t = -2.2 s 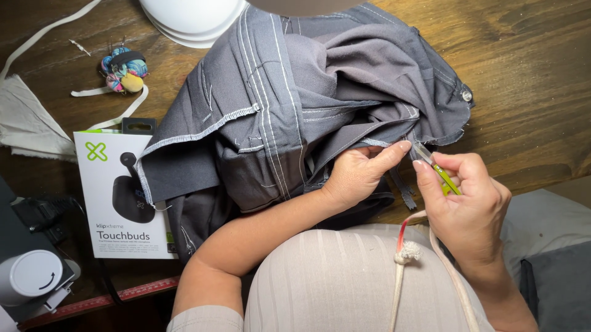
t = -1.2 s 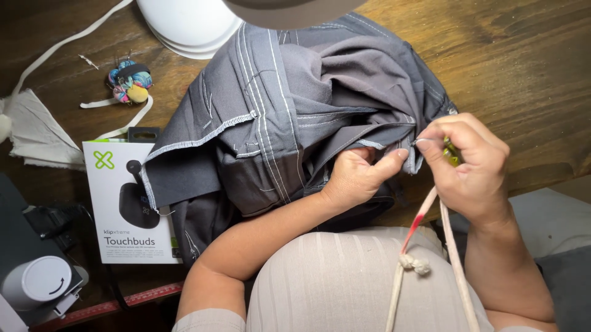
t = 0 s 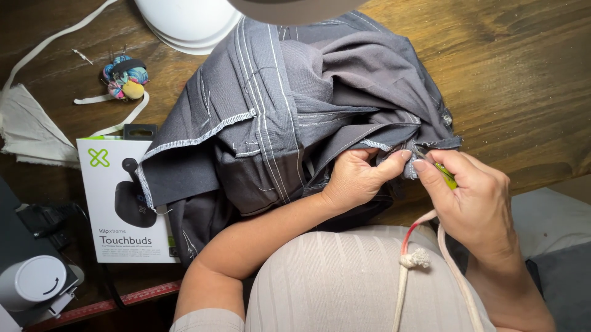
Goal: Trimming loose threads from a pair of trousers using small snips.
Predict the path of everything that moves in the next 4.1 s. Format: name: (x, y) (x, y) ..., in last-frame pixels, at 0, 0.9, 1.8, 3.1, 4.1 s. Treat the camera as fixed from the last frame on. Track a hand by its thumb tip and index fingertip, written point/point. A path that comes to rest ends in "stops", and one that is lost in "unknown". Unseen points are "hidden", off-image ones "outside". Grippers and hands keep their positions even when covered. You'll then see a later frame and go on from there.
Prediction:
small green thread snips: (441, 172) (437, 171) (458, 144) (438, 179) (438, 172)
left hand: (407, 154)/(407, 154) (405, 151)/(404, 150) (407, 155)/(412, 141) (396, 131)/(403, 124) (398, 133)/(408, 128)
right hand: (421, 165)/(427, 158) (417, 160)/(421, 162) (436, 124)/(443, 130) (423, 173)/(426, 161) (421, 162)/(426, 161)

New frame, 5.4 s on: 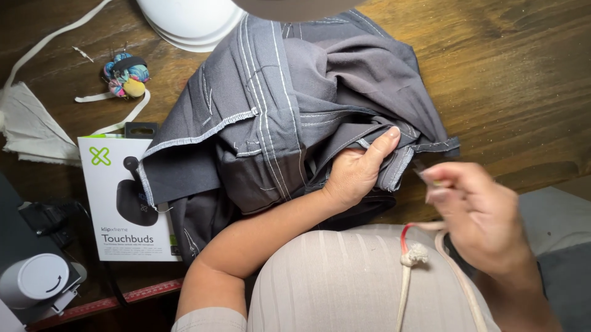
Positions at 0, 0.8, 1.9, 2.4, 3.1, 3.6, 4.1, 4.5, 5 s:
small green thread snips: (434, 185) (441, 175) (440, 132) (462, 181) (463, 183) (470, 159) (456, 172) (458, 149) (450, 151)
left hand: (396, 134)/(403, 136) (398, 139)/(403, 155) (409, 166)/(414, 164) (401, 151)/(409, 174) (419, 177)/(408, 163) (412, 155)/(408, 167) (406, 152)/(407, 161) (410, 157)/(411, 161) (414, 165)/(417, 158)
right hand: (435, 191)/(429, 175) (427, 164)/(436, 178) (409, 124)/(416, 128) (403, 176)/(442, 151) (444, 169)/(448, 173) (452, 160)/(453, 156) (429, 155)/(438, 143) (430, 152)/(433, 148) (430, 152)/(430, 149)

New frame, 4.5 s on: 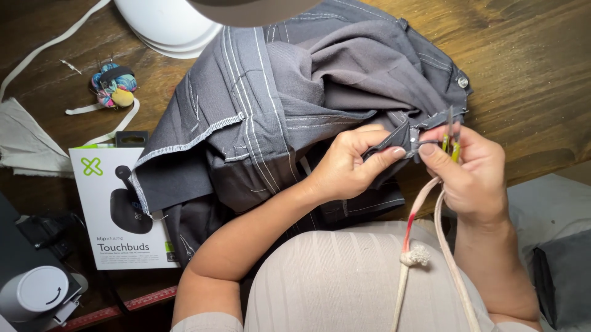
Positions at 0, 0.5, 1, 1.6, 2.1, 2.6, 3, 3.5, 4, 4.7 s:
grey trousers with white stitching: (290, 123) (291, 126) (298, 125) (300, 122) (300, 123) (300, 126) (300, 128) (298, 129) (297, 128) (301, 131)
small green thread snips: (451, 141) (443, 144) (440, 163) (438, 183) (442, 187) (443, 185) (442, 185) (441, 187) (442, 187) (438, 191)
right hand: (423, 146)/(426, 141) (423, 146)/(423, 143) (505, 202)/(478, 186) (432, 162)/(421, 190) (428, 165)/(429, 191) (429, 167)/(439, 195) (434, 168)/(436, 196) (430, 168)/(432, 197) (422, 163)/(435, 196) (422, 169)/(427, 200)

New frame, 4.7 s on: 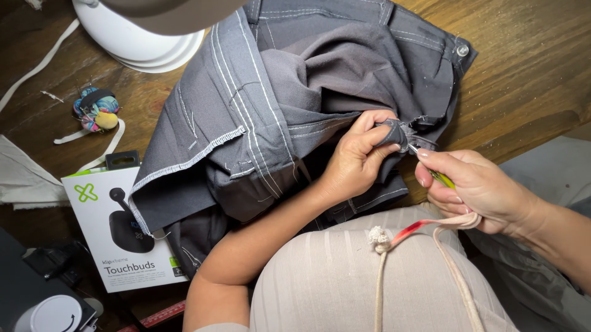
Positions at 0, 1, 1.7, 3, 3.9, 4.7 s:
grey trousers with white stitching: (291, 132) (285, 128) (277, 132) (271, 126) (276, 127) (281, 133)
small green thread snips: (438, 173) (455, 156) (445, 136) (465, 140) hidden (412, 144)
left hand: (397, 143)/(400, 139) (399, 146)/(396, 144) (409, 164)/(398, 172) (401, 151)/(401, 154) (385, 127)/(390, 130) (378, 131)/(390, 124)
right hand: (419, 153)/(427, 184) (428, 146)/(435, 129) (403, 142)/(434, 165) (446, 115)/(440, 104) (455, 148)/(429, 130) (406, 153)/(431, 170)

